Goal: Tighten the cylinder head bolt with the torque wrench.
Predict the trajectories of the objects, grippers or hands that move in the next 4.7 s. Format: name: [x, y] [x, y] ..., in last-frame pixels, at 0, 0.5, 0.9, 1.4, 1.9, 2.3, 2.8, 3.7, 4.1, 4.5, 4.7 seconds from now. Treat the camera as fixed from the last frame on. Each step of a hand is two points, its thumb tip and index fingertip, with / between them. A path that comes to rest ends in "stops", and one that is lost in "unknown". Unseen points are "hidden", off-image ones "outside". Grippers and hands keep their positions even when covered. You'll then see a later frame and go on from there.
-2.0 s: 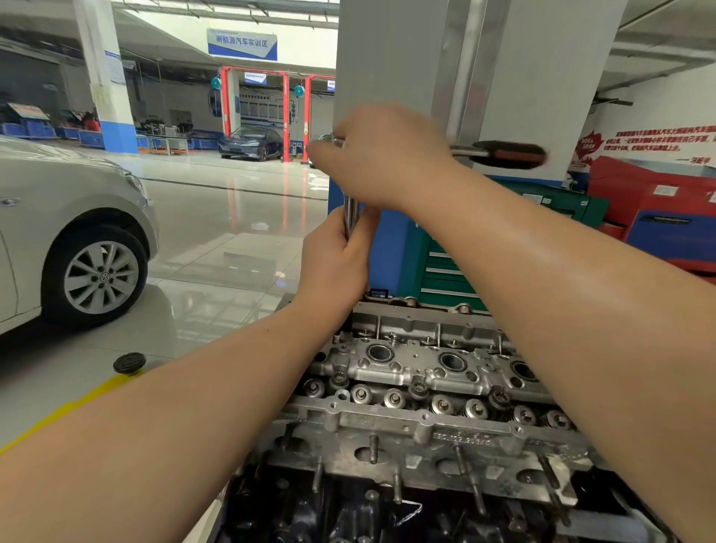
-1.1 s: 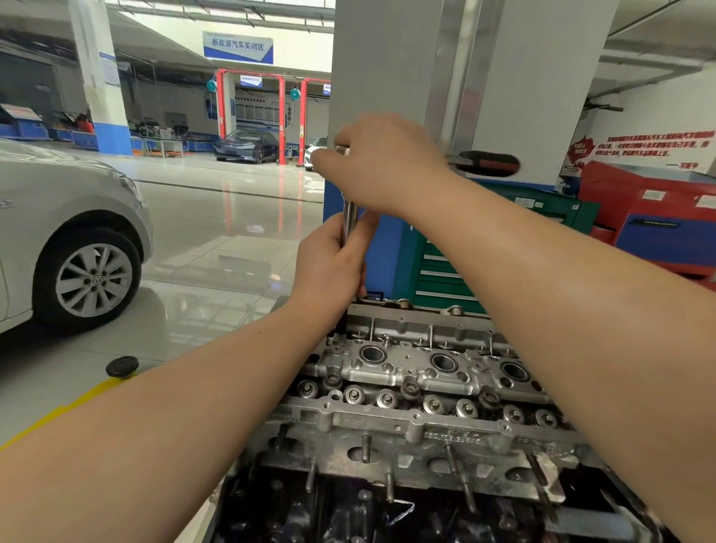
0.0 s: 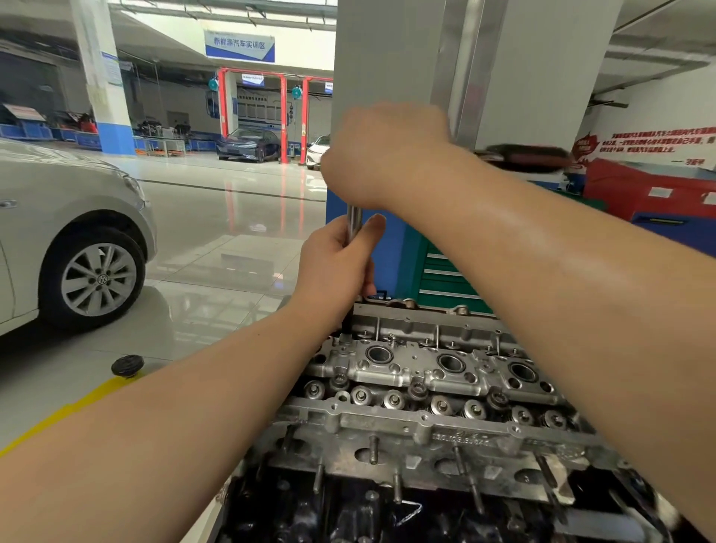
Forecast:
ratchet torque wrench with socket extension: [354, 215] [360, 207] [350, 208] [350, 216] [361, 215] [368, 210] [355, 206] [361, 218] [362, 215] [361, 206] [361, 219]
left hand: [374, 218]/[360, 250] [383, 214]/[362, 254] [376, 220]/[351, 255] [377, 217]/[358, 260] [383, 218]/[365, 253] [389, 223]/[366, 255] [383, 220]/[357, 257] [383, 217]/[366, 262] [390, 219]/[366, 256] [386, 227]/[358, 259] [380, 225]/[359, 262]
right hand: [347, 143]/[360, 157] [329, 144]/[348, 174] [318, 157]/[351, 171] [332, 152]/[364, 162] [340, 156]/[365, 154] [338, 156]/[360, 173] [304, 172]/[332, 178] [348, 159]/[371, 158] [350, 159]/[368, 171] [320, 158]/[332, 175] [349, 152]/[367, 157]

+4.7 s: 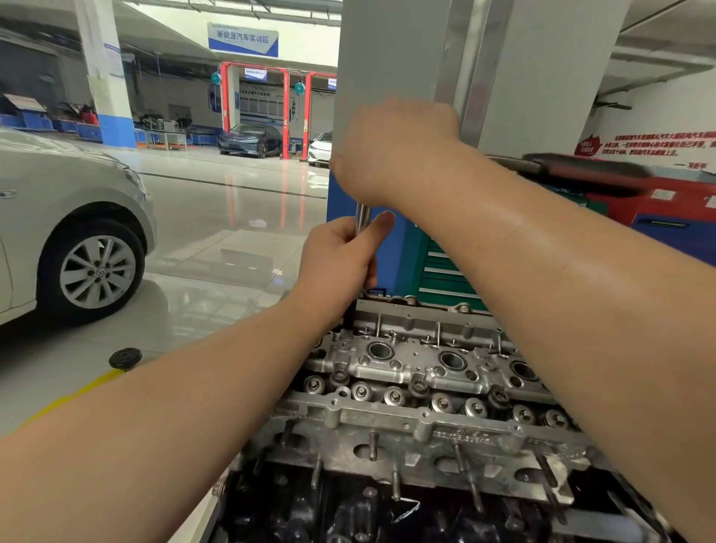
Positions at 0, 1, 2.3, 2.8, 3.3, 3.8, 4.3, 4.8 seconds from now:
right hand: [354, 146]/[372, 150] [325, 139]/[370, 159] [329, 148]/[372, 157] [356, 143]/[369, 151] [322, 151]/[337, 171] [355, 148]/[366, 154] [355, 154]/[368, 156] [330, 152]/[339, 169]

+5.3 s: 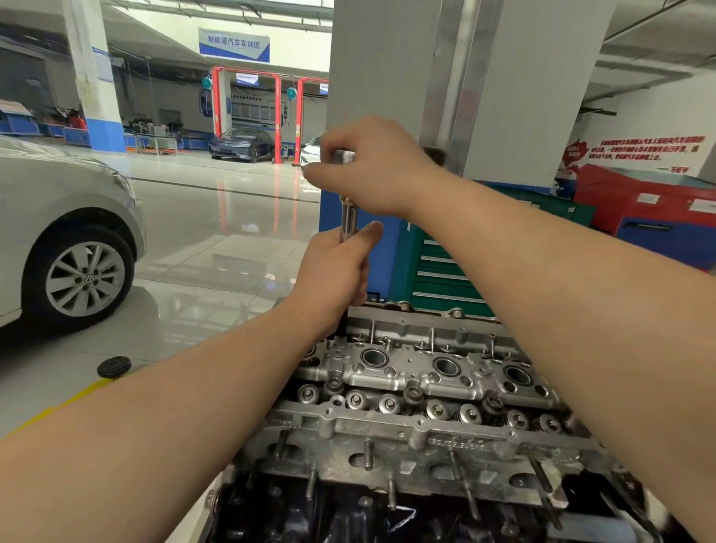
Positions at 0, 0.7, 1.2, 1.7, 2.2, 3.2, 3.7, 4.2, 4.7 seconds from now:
ratchet torque wrench with socket extension: [348, 208] [348, 214] [356, 206] [348, 213] [346, 218] [349, 226] [354, 227] [351, 220] [355, 217]
left hand: [375, 230]/[350, 256] [378, 223]/[346, 256] [379, 223]/[352, 254] [376, 223]/[349, 254] [380, 210]/[353, 251] [372, 227]/[355, 265] [375, 227]/[362, 266] [377, 217]/[357, 258] [381, 231]/[353, 258]
right hand: [307, 163]/[333, 180] [316, 159]/[336, 178] [320, 164]/[339, 181] [312, 166]/[340, 182] [322, 166]/[345, 175] [337, 161]/[346, 164] [352, 152]/[356, 157] [341, 156]/[348, 167] [319, 159]/[343, 183]

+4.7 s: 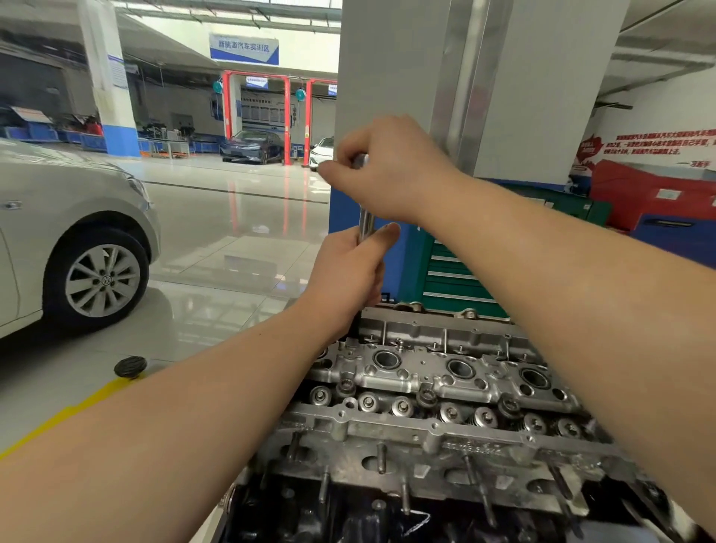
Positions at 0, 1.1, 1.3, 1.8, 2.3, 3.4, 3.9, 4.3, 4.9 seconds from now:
ratchet torque wrench with socket extension: [366, 217] [384, 161] [396, 164] [380, 177] [358, 209] [357, 219] [367, 229] [360, 212] [363, 213]
left hand: [392, 232]/[364, 259] [416, 176]/[405, 153] [432, 159]/[414, 161] [402, 202]/[384, 220] [383, 231]/[364, 251] [380, 237]/[374, 256] [395, 253]/[359, 263] [388, 247]/[356, 262] [388, 239]/[368, 252]
right hand: [330, 160]/[354, 183] [362, 88]/[353, 115] [413, 134]/[428, 184] [366, 120]/[406, 173] [318, 171]/[350, 185] [304, 168]/[355, 187] [347, 154]/[366, 160] [313, 176]/[338, 190] [312, 162]/[347, 169]

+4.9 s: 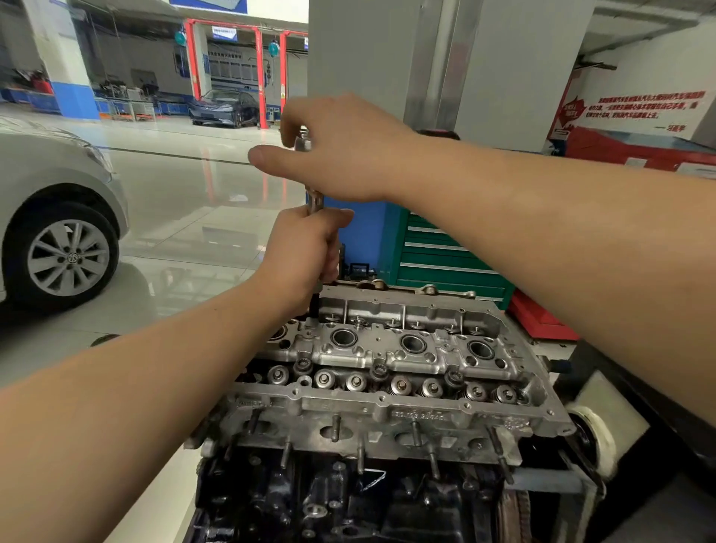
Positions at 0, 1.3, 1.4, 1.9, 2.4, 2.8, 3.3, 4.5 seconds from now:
ratchet torque wrench with socket extension: [314, 197] [317, 190] [319, 188] [311, 164] [312, 163] [308, 180] [322, 182] [325, 184]
left hand: [344, 221]/[320, 236] [350, 212]/[324, 244] [352, 207]/[327, 243] [337, 198]/[321, 239] [343, 207]/[317, 241] [338, 193]/[320, 243] [346, 200]/[325, 251] [350, 203]/[330, 240]
right hand: [253, 147]/[296, 151] [288, 137]/[368, 178] [301, 145]/[373, 178] [311, 150]/[362, 170] [318, 149]/[332, 164] [293, 148]/[367, 160] [312, 155]/[392, 170] [311, 152]/[390, 163]

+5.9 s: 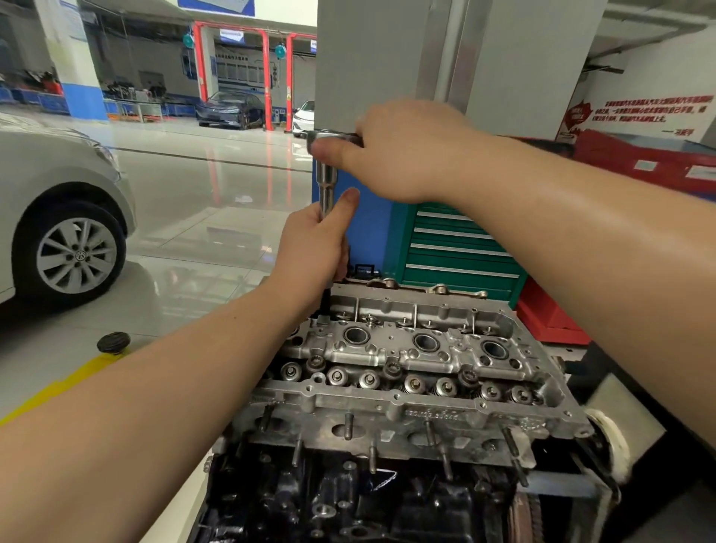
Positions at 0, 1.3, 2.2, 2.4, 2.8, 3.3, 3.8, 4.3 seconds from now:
ratchet torque wrench with socket extension: [327, 177] [322, 178] [332, 182] [330, 188] [327, 199] [335, 209] [327, 200] [333, 154]
left hand: [354, 192]/[333, 232] [355, 200]/[332, 237] [358, 212]/[335, 244] [357, 212]/[332, 244] [352, 199]/[330, 237] [366, 213]/[332, 247] [362, 211]/[331, 247] [370, 161]/[341, 154]
right hand: [319, 139]/[384, 161] [318, 146]/[377, 157] [272, 131]/[320, 161] [294, 135]/[330, 160] [313, 143]/[332, 155] [330, 136]/[337, 149] [295, 155]/[307, 167] [276, 73]/[293, 109]

